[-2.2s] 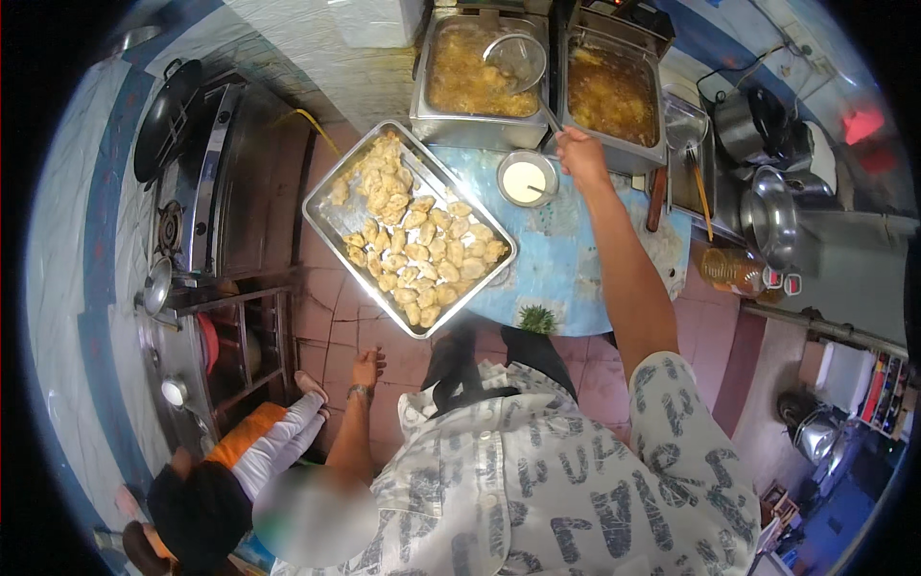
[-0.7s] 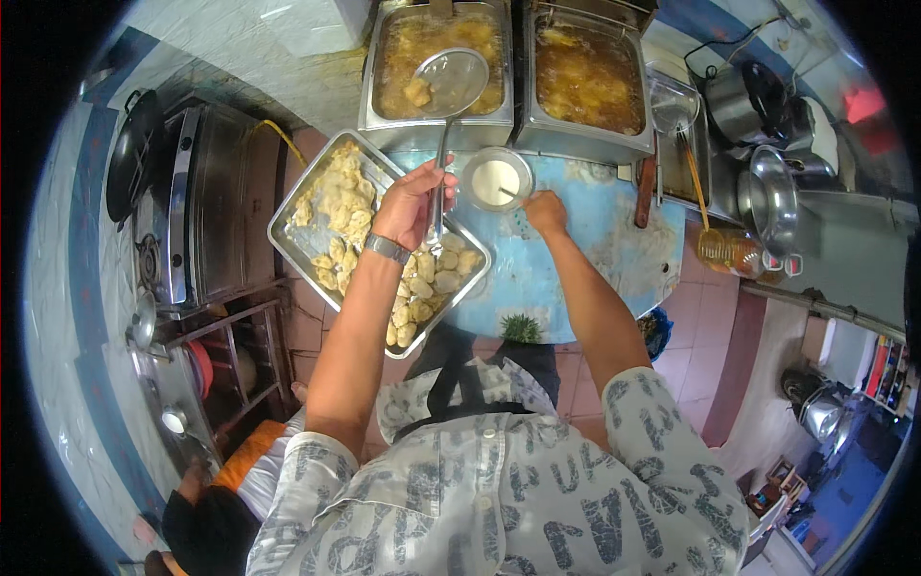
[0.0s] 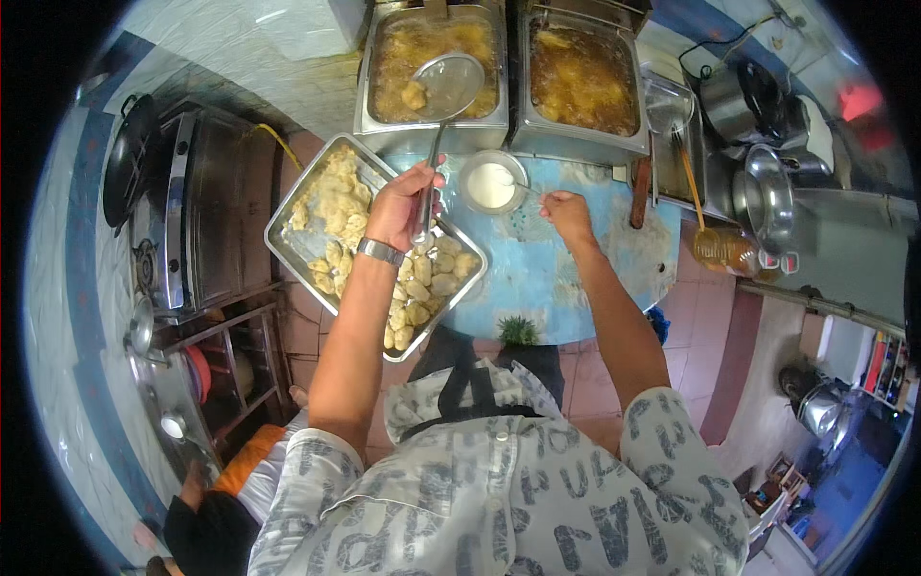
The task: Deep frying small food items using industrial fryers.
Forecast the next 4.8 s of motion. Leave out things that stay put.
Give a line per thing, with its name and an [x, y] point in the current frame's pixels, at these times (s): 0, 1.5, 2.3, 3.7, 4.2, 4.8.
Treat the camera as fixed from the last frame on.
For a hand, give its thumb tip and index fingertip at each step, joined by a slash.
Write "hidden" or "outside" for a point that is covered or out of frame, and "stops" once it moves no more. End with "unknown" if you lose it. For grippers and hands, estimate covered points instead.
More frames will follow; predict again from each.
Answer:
metal mesh skimmer: [448, 89] [451, 93] [457, 89] [451, 40] [464, 62] [465, 78]
small metal spoon: [521, 186] [450, 89] [463, 74] [504, 192] stops
left hand: [429, 171]/[442, 162] [430, 169]/[447, 162] [430, 170]/[446, 162] [463, 178]/[471, 166] [352, 380]/[357, 377] [344, 396]/[348, 393]
right hand: [546, 198]/[543, 204] [479, 92]/[483, 95] [496, 86]/[495, 94] [530, 151]/[531, 134] [539, 144]/[536, 134] [531, 145]/[532, 136]

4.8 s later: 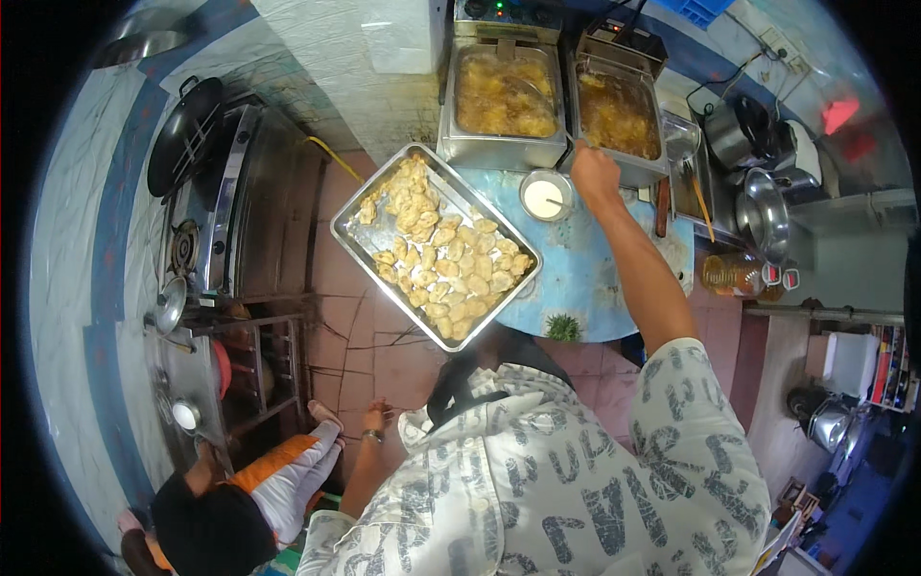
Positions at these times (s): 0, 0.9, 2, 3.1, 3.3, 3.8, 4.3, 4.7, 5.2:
left hand: [381, 399]/[384, 397] [397, 413]/[402, 414] [394, 400]/[399, 403] [400, 399]/[405, 401] [401, 401]/[406, 402] [404, 397]/[407, 398] [404, 395]/[408, 396] [406, 397]/[409, 398] [401, 390]/[405, 390]
right hand: [585, 159]/[584, 153] [588, 146]/[590, 154] [598, 157]/[595, 165] [594, 172]/[588, 175] [592, 173]/[584, 176] [592, 170]/[584, 171] [593, 166]/[593, 169] [595, 167]/[599, 169] [594, 174]/[595, 179]

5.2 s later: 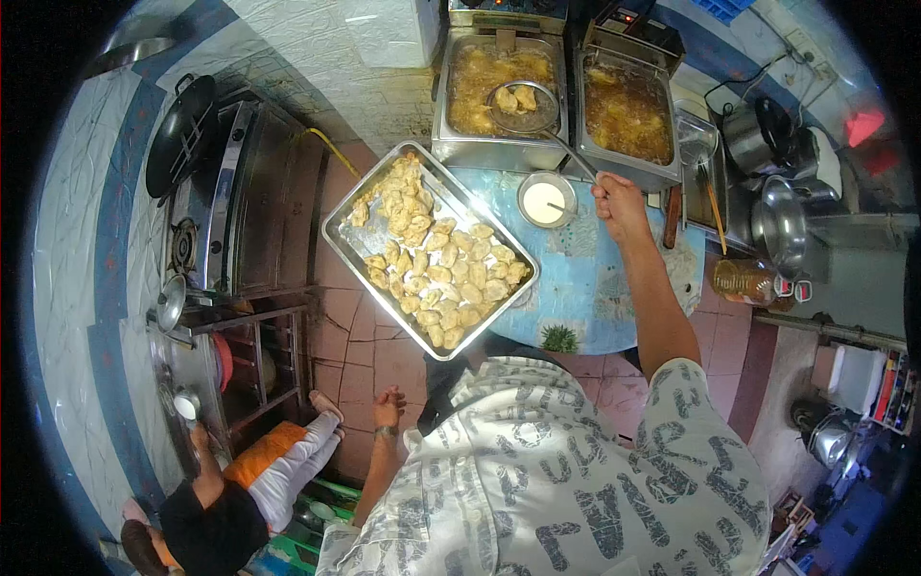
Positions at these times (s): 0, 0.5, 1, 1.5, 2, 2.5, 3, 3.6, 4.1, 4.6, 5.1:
left hand: [395, 390]/[399, 390] [477, 259]/[482, 252] [548, 188]/[555, 185] [540, 189]/[547, 188] [528, 182]/[531, 188] [522, 187]/[528, 190] [513, 189]/[519, 200] [520, 188]/[526, 198] [516, 190]/[522, 193] [495, 193]/[503, 191] [472, 182]/[482, 183]
right hand: [599, 180]/[600, 186] [569, 201]/[559, 202] [553, 211]/[550, 198] [543, 215]/[542, 203] [552, 206]/[543, 213] [545, 112]/[547, 104] [540, 110]/[544, 104] [497, 103]/[506, 87] [515, 87]/[522, 72] [579, 213]/[591, 219] [571, 218]/[575, 220]

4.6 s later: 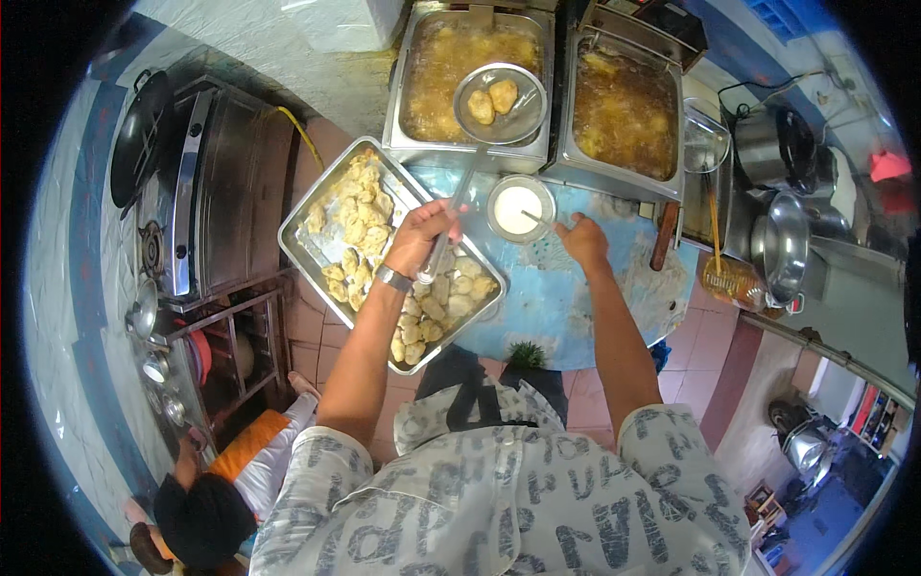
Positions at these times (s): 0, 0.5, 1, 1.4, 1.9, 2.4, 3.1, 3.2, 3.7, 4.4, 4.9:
small metal spoon: [534, 217] [536, 214] [553, 220] [533, 91] [520, 83] [513, 81] [493, 91] [494, 90] [492, 87] [496, 85] [506, 87]
left hand: [456, 215]/[466, 211] [429, 202]/[442, 200] [423, 197]/[435, 197] [425, 198]/[437, 200] [426, 200]/[439, 201] [428, 200]/[441, 199] [427, 196]/[441, 195] [427, 195]/[442, 196] [430, 198]/[445, 197] stops
right hand: [559, 222]/[573, 227] [550, 227]/[555, 228] [579, 236]/[572, 238] [571, 115]/[566, 118] [555, 96]/[552, 100] [552, 98]/[547, 102] [529, 99]/[529, 102] [529, 99]/[530, 102] [524, 97]/[525, 98] [527, 99]/[529, 102] [545, 110]/[546, 111]

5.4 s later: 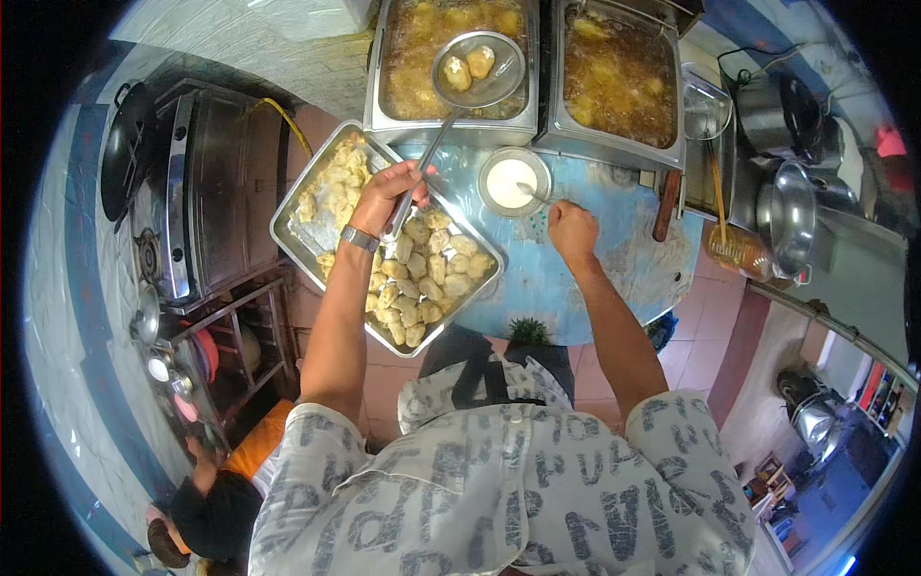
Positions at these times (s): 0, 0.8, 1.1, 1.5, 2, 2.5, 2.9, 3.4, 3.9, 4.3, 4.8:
metal mesh skimmer: [476, 76] [475, 80] [472, 80] [472, 79] [481, 62] [494, 44] [533, 49] [505, 34] [503, 43] [490, 56] [515, 51]
small metal spoon: [534, 194] [486, 74] [480, 65] [475, 62] [533, 151] [525, 197] stops
left hand: [420, 172]/[433, 173] [421, 179]/[434, 175] [421, 179]/[435, 177] [423, 180]/[438, 177] [429, 167]/[451, 161] [469, 151]/[490, 144] [528, 181]/[540, 178] [396, 284]/[405, 280] [399, 396]/[401, 398] [354, 390]/[362, 390] [358, 394]/[365, 393]
right hand: [554, 208]/[558, 213] [524, 96]/[522, 104] [513, 80]/[510, 84] [509, 77]/[507, 80] [569, 181]/[565, 186] [542, 211]/[561, 196] [515, 203]/[509, 196] [553, 177]/[558, 161] [549, 189]/[554, 170] [534, 204]/[538, 187] [531, 192]/[531, 185]

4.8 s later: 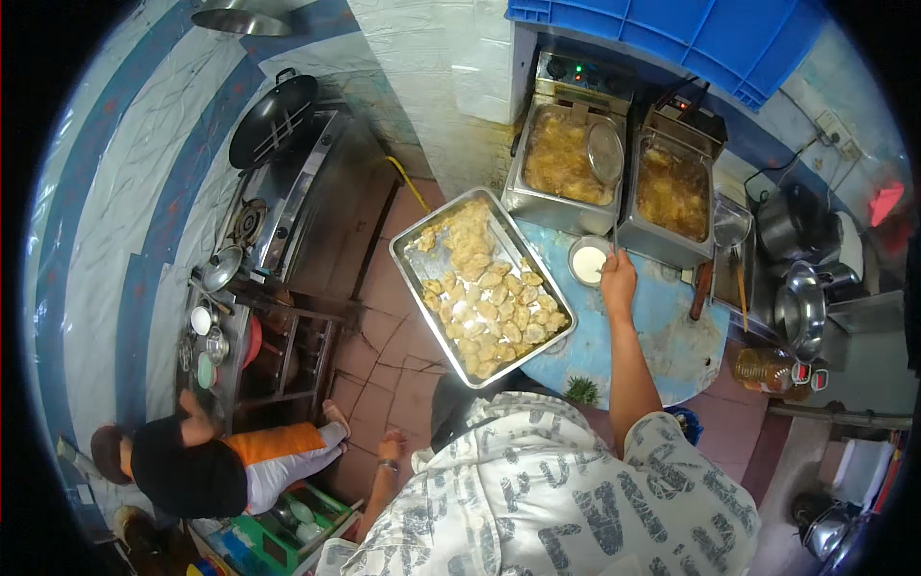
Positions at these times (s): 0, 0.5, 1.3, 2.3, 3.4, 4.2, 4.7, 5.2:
metal mesh skimmer: [606, 156] [603, 150] [597, 139] [608, 139] [552, 124] [557, 132] stops
left hand: [393, 434]/[399, 436] [414, 449]/[419, 452] [419, 454]/[419, 455] [416, 444]/[417, 447] [418, 448]/[423, 448] [412, 439]/[421, 441] stops
right hand: [605, 254]/[605, 252] [606, 247]/[604, 241] [605, 235]/[603, 231] [612, 232]/[609, 227] [593, 189]/[594, 186] [592, 185]/[596, 181] [597, 184]/[599, 179] [599, 183]/[598, 187]

